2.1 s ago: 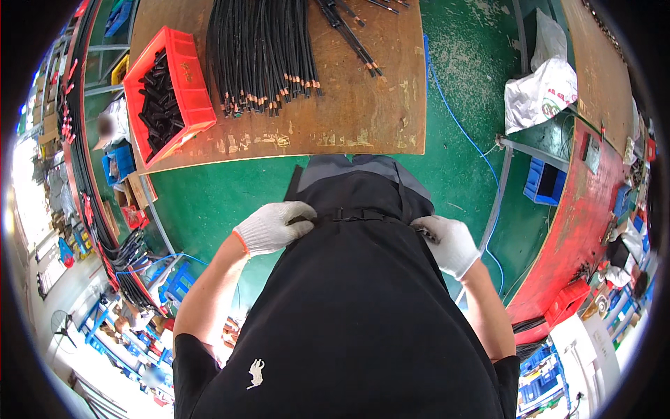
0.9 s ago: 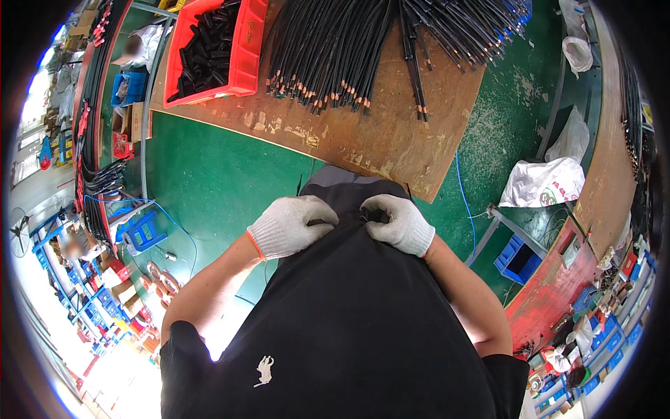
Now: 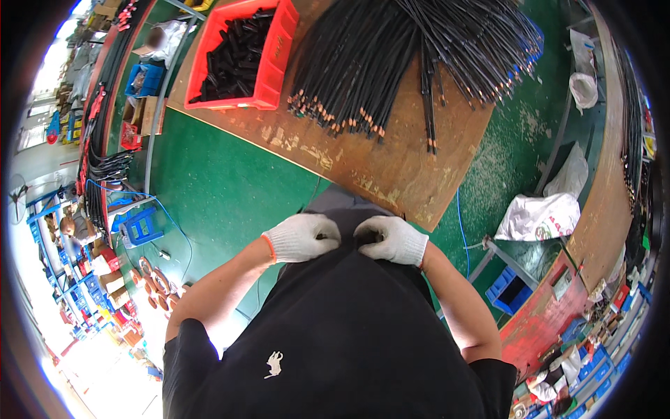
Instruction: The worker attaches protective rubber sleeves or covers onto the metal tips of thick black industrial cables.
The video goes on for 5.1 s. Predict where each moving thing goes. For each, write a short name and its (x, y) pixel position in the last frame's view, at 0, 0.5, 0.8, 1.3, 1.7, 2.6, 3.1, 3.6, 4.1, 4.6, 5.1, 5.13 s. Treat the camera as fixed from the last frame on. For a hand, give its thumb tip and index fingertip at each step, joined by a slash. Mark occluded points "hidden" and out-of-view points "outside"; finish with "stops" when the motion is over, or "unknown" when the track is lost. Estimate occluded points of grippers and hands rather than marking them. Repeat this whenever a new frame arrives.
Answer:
red plastic bin: (241, 58) (241, 58) (241, 58) (246, 56) (239, 61) (235, 81) (235, 75) (233, 62) (233, 52) stops
handful of black rubber sleeves: hidden hidden hidden hidden hidden hidden hidden (241, 56) (245, 71) (249, 86) (245, 86) (244, 81)
left hand: (333, 242)/(333, 238) (254, 138)/(252, 136) (253, 82)/(247, 77) (258, 109)/(253, 93) (252, 109)/(247, 96) (254, 105)/(245, 93) (253, 103)/(244, 92) (254, 107)/(245, 97) (256, 107)/(247, 95) (255, 111)/(248, 98) stops
right hand: (363, 248)/(359, 235) (410, 180)/(407, 181) (387, 138)/(386, 140) (285, 56)/(289, 47) (260, 86)/(255, 58) (244, 87)/(243, 72) (245, 84)/(240, 68) (239, 72)/(242, 63) (264, 86)/(251, 71) (256, 93)/(247, 81) (253, 83)/(245, 78) (252, 79)/(244, 76)

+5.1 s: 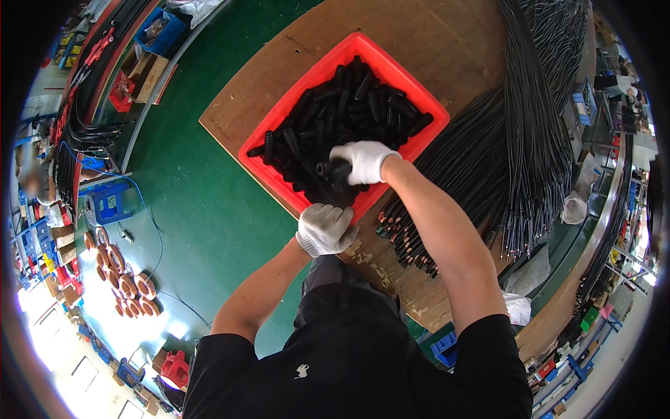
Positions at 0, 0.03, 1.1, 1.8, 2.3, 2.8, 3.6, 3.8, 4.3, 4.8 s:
handful of black rubber sleeves: (334, 171) (336, 165) (449, 278) (446, 271) (439, 264) (446, 269) (447, 261) (450, 258) (447, 267) (438, 268)
left hand: (351, 229)/(349, 212) (351, 229)/(349, 212) (344, 168)/(337, 153) (447, 242)/(443, 225) (449, 234)/(445, 215) (435, 278)/(439, 270) (450, 257)/(450, 238) (447, 263)/(450, 250) (431, 279)/(440, 270) (456, 239)/(456, 217)
right hand: (351, 180)/(336, 160) (352, 176)/(337, 157) (450, 275)/(452, 267) (454, 281)/(463, 276) (441, 275)/(447, 257) (453, 287)/(458, 278) (453, 276)/(463, 268) (451, 271)/(456, 266) (466, 267)/(471, 258) (440, 273)/(450, 271)

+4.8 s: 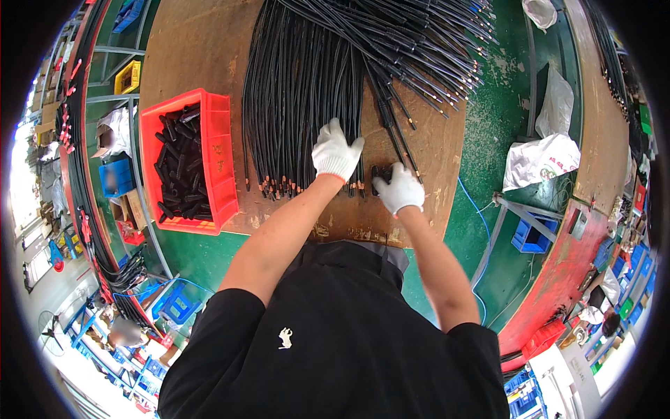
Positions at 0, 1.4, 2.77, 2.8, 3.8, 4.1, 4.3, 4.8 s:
handful of black rubber sleeves: (380, 178) (378, 195) (385, 211) (384, 211) (387, 125) (382, 158) (385, 184) (381, 207)
bunch of black copper-tipped cables: (354, 120) (353, 106) (349, 135) (348, 135) (346, 125) (351, 129) (354, 135) (355, 135)
left hand: (358, 139)/(337, 122) (362, 121)/(338, 111) (362, 120)/(363, 124) (362, 120)/(364, 123) (357, 122)/(359, 128) (361, 125)/(364, 128) (362, 134)/(364, 132) (367, 137)/(358, 131)
right hand: (379, 182)/(396, 172) (377, 204)/(385, 196) (374, 221)/(376, 210) (373, 222)/(375, 212) (378, 103)/(379, 109) (378, 135)/(376, 142) (369, 186)/(374, 175) (366, 217)/(374, 200)

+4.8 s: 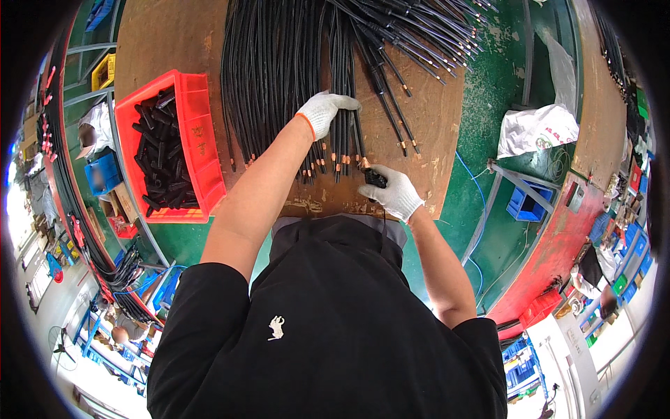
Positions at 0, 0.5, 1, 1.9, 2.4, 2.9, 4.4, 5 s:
handful of black rubber sleeves: (375, 179) (369, 167) (372, 127) (371, 139) (374, 183) (372, 139) (360, 187) (360, 180)
left hand: (356, 106)/(345, 99) (357, 107)/(349, 99) (351, 98)/(347, 98) (355, 116)/(355, 113) (359, 117)/(353, 113) (349, 109)/(347, 112) stops
right hand: (360, 191)/(367, 172) (355, 175)/(361, 164) (356, 114)/(361, 110) (362, 138)/(375, 118) (361, 194)/(368, 175) (357, 132)/(360, 127) (349, 194)/(353, 176) (351, 181)/(353, 171)

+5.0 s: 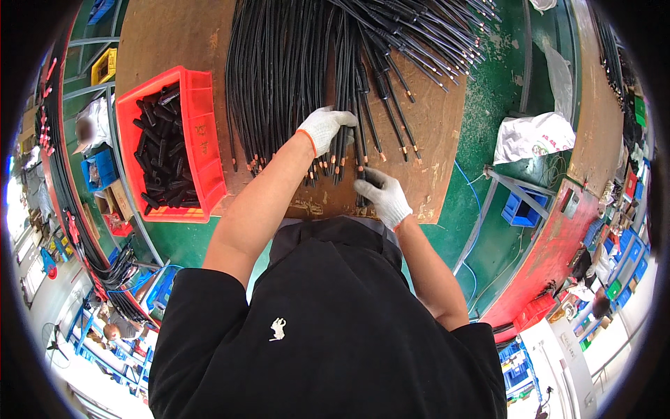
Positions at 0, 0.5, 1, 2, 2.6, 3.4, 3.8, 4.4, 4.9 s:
handful of black rubber sleeves: hidden hidden hidden hidden hidden (179, 154) (180, 147) (181, 167) (166, 147)
bunch of black copper-tipped cables: (344, 108) (327, 99) (339, 91) hidden (364, 65) (349, 81) (347, 85) (347, 87) (349, 93)
left hand: (354, 118)/(350, 114) (339, 109)/(335, 114) (346, 114)/(338, 115) (363, 88)/(367, 80) (366, 107)/(369, 109) (347, 110)/(342, 107) (348, 113)/(345, 113) (346, 116)/(344, 114) (346, 118)/(344, 118)
right hand: (355, 185)/(356, 174) (365, 58)/(375, 53) (370, 112)/(367, 105) (185, 173)/(179, 150) (173, 180)/(209, 159) (177, 167)/(183, 139) (183, 157)/(176, 141) (188, 167)/(178, 160) (166, 164)/(167, 139)

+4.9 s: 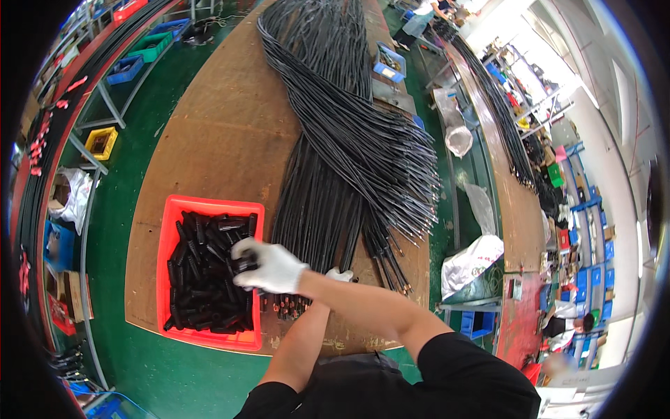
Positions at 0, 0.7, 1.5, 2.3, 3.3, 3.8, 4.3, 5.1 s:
handful of black rubber sleeves: (244, 263) (365, 282) (380, 323) (374, 260) (380, 312) (381, 323) (373, 258) (372, 285)
left hand: (347, 274)/(342, 275) (342, 272)/(338, 273) (364, 273)/(360, 274) (361, 265)/(356, 271) (362, 273)/(349, 270) (372, 274)/(351, 272) (355, 266)/(351, 270) (360, 266)/(361, 273)
right hand: (244, 279)/(243, 257) (361, 290)/(370, 283) (375, 325)/(372, 320) (368, 249)/(366, 250) (377, 313)/(373, 301) (375, 320)/(368, 315) (368, 247)/(365, 246) (371, 263)/(367, 268)

